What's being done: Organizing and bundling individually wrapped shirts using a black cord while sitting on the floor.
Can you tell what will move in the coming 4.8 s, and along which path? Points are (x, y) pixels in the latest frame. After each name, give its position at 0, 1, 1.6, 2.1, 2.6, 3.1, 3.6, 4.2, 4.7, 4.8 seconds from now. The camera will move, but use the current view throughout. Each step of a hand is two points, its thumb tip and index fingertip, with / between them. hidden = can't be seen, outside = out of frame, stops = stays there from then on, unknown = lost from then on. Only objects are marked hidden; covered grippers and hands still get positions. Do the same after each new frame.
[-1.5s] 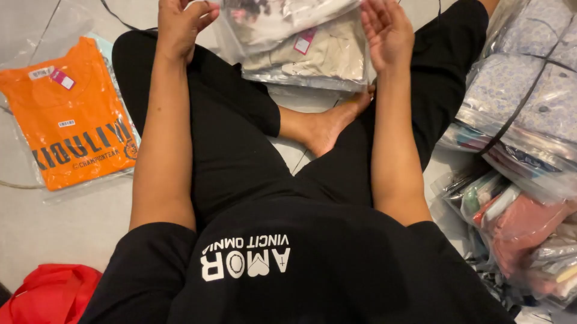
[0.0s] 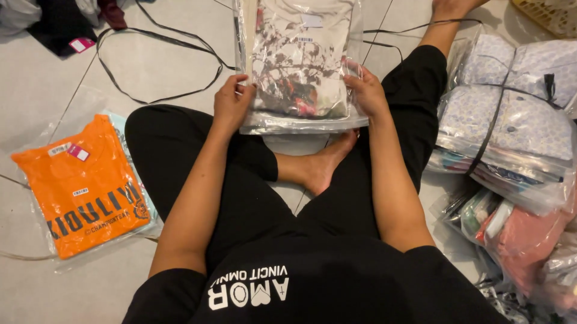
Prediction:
bagged cream floral-print shirt: (299, 59) (294, 57) (292, 59) (290, 49) (294, 50) stops
bagged orange shirt: (83, 189) (83, 189) (83, 189) (83, 189) (83, 189) (83, 189) (83, 189) (78, 179) (81, 174) (85, 167)
left hand: (255, 87)/(248, 80) (253, 85)/(246, 75) (247, 100)/(246, 95) (276, 99)/(258, 67) (279, 101)/(260, 70) (281, 102)/(261, 71) (153, 95)/(120, 77) (143, 178)/(108, 174) (137, 173)/(110, 167) (137, 172)/(116, 164)
right hand: (345, 78)/(346, 61) (339, 86)/(344, 71) (338, 78)/(346, 61) (315, 79)/(336, 47) (312, 80)/(328, 56) (312, 81)/(327, 58) (313, 84)/(328, 61) (247, 121)/(248, 85) (192, 183)/(175, 154) (196, 182)/(181, 155)

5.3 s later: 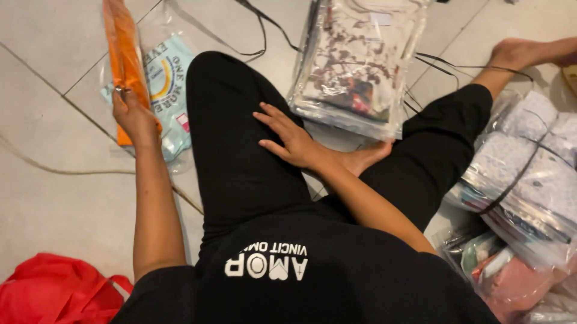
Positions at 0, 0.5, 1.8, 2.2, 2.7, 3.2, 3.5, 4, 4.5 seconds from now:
bagged orange shirt: (128, 63) (333, 28) (380, 73) (402, 67) (386, 64) (377, 50) (366, 52) (366, 47) (366, 35)
left hand: (132, 90)/(125, 82) (328, 70)/(336, 48) (309, 79)/(306, 69) (313, 71)/(315, 78) (335, 69)/(329, 82) (334, 70)/(332, 78) (319, 43)/(331, 51) (313, 61)/(319, 28) (340, 79)/(337, 36)
right hand: (260, 144)/(255, 115) (371, 102)/(354, 67) (426, 84)/(418, 76) (416, 91)/(417, 79) (359, 99)/(351, 92) (361, 96)/(368, 100) (330, 50)/(329, 49) (355, 90)/(367, 61) (351, 89)/(373, 52)

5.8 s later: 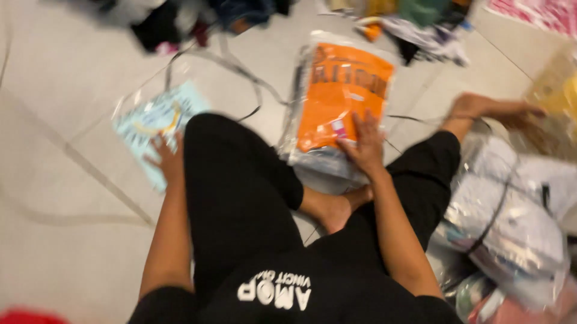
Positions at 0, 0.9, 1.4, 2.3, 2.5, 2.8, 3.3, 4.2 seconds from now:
bagged light blue rainbow shirt: (160, 129) (151, 144) (96, 155) (318, 132) (354, 134) stops
left hand: (175, 149)/(176, 132) (152, 163)/(151, 156) (100, 176)/(100, 175) unknown
right hand: (340, 141)/(355, 114) (169, 177)/(160, 157) (172, 175)/(166, 152) (374, 140)/(367, 139) (391, 138)/(393, 131) (392, 135)/(395, 136) (393, 132)/(392, 127) (389, 133)/(389, 128)

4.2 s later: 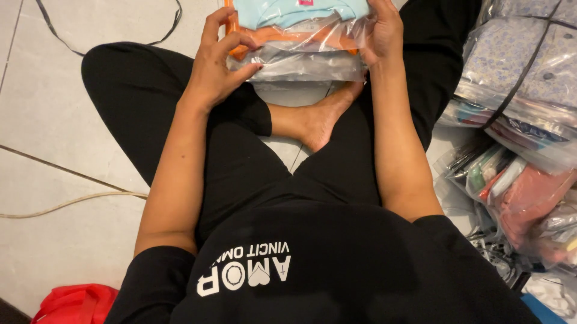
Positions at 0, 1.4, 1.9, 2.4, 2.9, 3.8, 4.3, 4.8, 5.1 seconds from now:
bagged light blue rainbow shirt: (302, 11) (303, 4) outside (270, 1) (301, 12) outside outside outside outside
left hand: (261, 68)/(256, 51) (236, 44)/(231, 25) outside outside unknown
right hand: outside (358, 12)/(360, 1) (295, 84)/(290, 81) (292, 69)/(293, 26) (282, 67)/(274, 40) outside outside outside outside

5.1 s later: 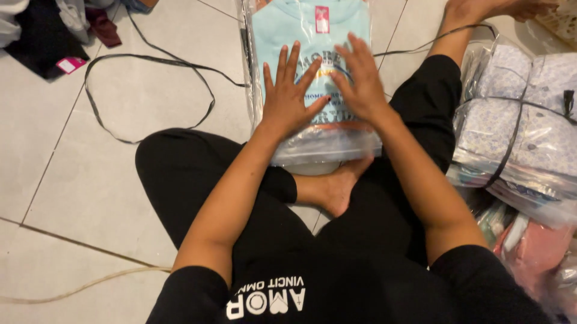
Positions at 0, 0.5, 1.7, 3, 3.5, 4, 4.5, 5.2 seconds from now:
black cord: (206, 67) (206, 67) (213, 70) (213, 42) (214, 45) (214, 48) (215, 48) (234, 33)
left hand: (329, 96)/(321, 56) (293, 92)/(282, 63) (278, 88)/(260, 61) (238, 72)/(238, 72) (239, 69)/(241, 70) (239, 69)/(241, 70) (240, 69)/(243, 68) (244, 46)/(253, 43)
right hand: (334, 69)/(337, 42) (327, 96)/(335, 64) (365, 100)/(365, 103) (361, 117)/(360, 93) (363, 111)/(365, 99) (374, 93)/(368, 87) (386, 78)/(383, 60) (392, 54)/(378, 62)

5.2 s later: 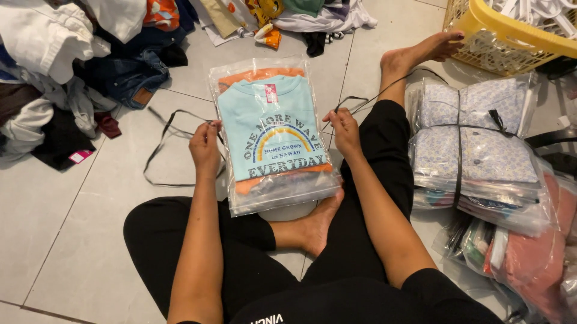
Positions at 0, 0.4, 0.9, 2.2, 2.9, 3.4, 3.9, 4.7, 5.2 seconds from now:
black cord: (200, 117) (275, 117) (269, 125) (279, 124) (284, 123) (281, 123) (280, 124) (273, 128) (280, 129)
left hand: (212, 124)/(219, 121) (271, 120)/(278, 115) (258, 123)/(260, 136) (266, 119)/(276, 120) (265, 117)/(275, 118) (263, 118)/(274, 119) (264, 120)/(275, 120) (260, 110)/(264, 118) (261, 80)/(255, 84)
right hand: (332, 111)/(323, 118) (292, 104)/(287, 120) (205, 130)/(214, 140) (343, 129)/(346, 135) (343, 114)/(334, 103) (414, 107)/(439, 111) (298, 132)/(294, 129) (318, 122)/(312, 131) (311, 157)/(304, 165)

